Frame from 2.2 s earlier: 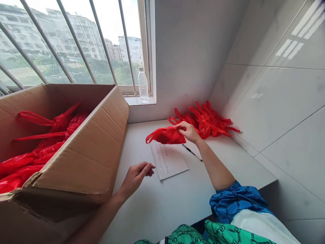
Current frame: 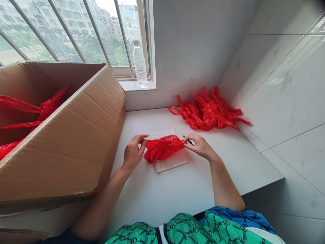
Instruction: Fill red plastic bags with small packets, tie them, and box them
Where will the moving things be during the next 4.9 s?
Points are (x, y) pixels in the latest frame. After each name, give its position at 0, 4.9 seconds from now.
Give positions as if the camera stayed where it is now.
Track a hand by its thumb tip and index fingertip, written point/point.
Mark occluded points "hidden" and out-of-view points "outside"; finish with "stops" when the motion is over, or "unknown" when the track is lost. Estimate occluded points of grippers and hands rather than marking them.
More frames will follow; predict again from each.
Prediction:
left hand: (147, 141)/(148, 138) (159, 162)/(150, 167)
right hand: (184, 143)/(185, 144) (128, 154)/(137, 142)

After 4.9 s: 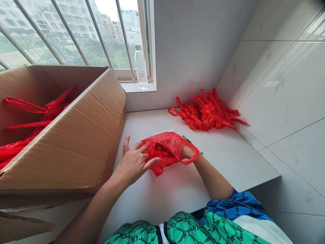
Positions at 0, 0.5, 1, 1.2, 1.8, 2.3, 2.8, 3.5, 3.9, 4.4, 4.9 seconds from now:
red plastic bag: (167, 150) (167, 152) (167, 151) (167, 151) (159, 140) (159, 148) (157, 148) (154, 147) (158, 149) (157, 151) (158, 153)
left hand: (159, 160)/(151, 165) (158, 170)/(153, 166) (158, 186)/(158, 164) (160, 175)/(159, 159) (129, 106)/(133, 107) (161, 127)/(153, 112) (163, 134)/(165, 128) (139, 124)/(139, 121) (146, 138)/(143, 132) (156, 149)/(153, 137) (157, 150)/(154, 140)
right hand: (130, 153)/(138, 142) (179, 149)/(169, 144) (193, 163)/(192, 151) (194, 153)/(192, 155) (185, 105)/(181, 98) (164, 116)/(155, 117) (161, 131)/(164, 126) (183, 158)/(188, 160) (179, 152)/(178, 134) (156, 155)/(159, 133) (155, 157)/(158, 136)

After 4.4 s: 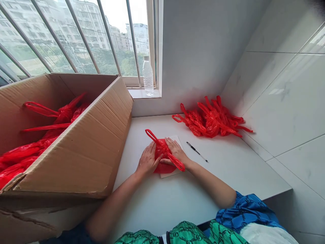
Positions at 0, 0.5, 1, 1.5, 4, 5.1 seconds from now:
red plastic bag: (162, 157) (163, 159) (164, 160) (163, 159) hidden (51, 134)
red plastic bag: (194, 121) (194, 121) (194, 121) (194, 121) (194, 121) (186, 119)
right hand: (161, 161)/(164, 139) (160, 164)/(164, 142) (160, 164)/(162, 143) (161, 163)/(161, 146) (175, 174)/(173, 177) (189, 123)/(190, 120)

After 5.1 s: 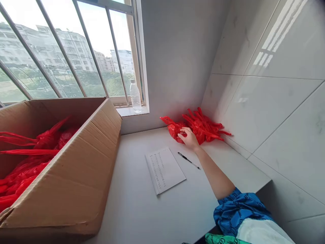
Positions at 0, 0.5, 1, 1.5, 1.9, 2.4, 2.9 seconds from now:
red plastic bag: (176, 131) (157, 162) (157, 161) (159, 160) (159, 161) (161, 161) (162, 159)
right hand: (179, 134)/(179, 131) (170, 155)/(167, 155) (166, 166)/(168, 167) (166, 171)/(166, 172) (171, 165)/(170, 166) (169, 164)/(168, 161) (180, 151)/(182, 148)

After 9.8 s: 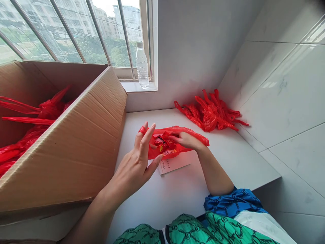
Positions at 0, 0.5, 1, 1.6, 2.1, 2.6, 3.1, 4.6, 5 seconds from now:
red plastic bag: (170, 142) (169, 144) (167, 144) (170, 144) (169, 145) (175, 147) (173, 156) (167, 160) (162, 153)
small red packet: hidden (162, 148) (143, 201) (144, 213) hidden hidden hidden hidden hidden
left hand: (160, 156)/(154, 127) (159, 152)/(161, 144) (149, 149)/(153, 153) (148, 150)/(154, 131) (148, 151)/(155, 131) (146, 148)/(141, 143) (150, 111)/(146, 96) (166, 136)/(170, 130) (149, 128)/(147, 122)

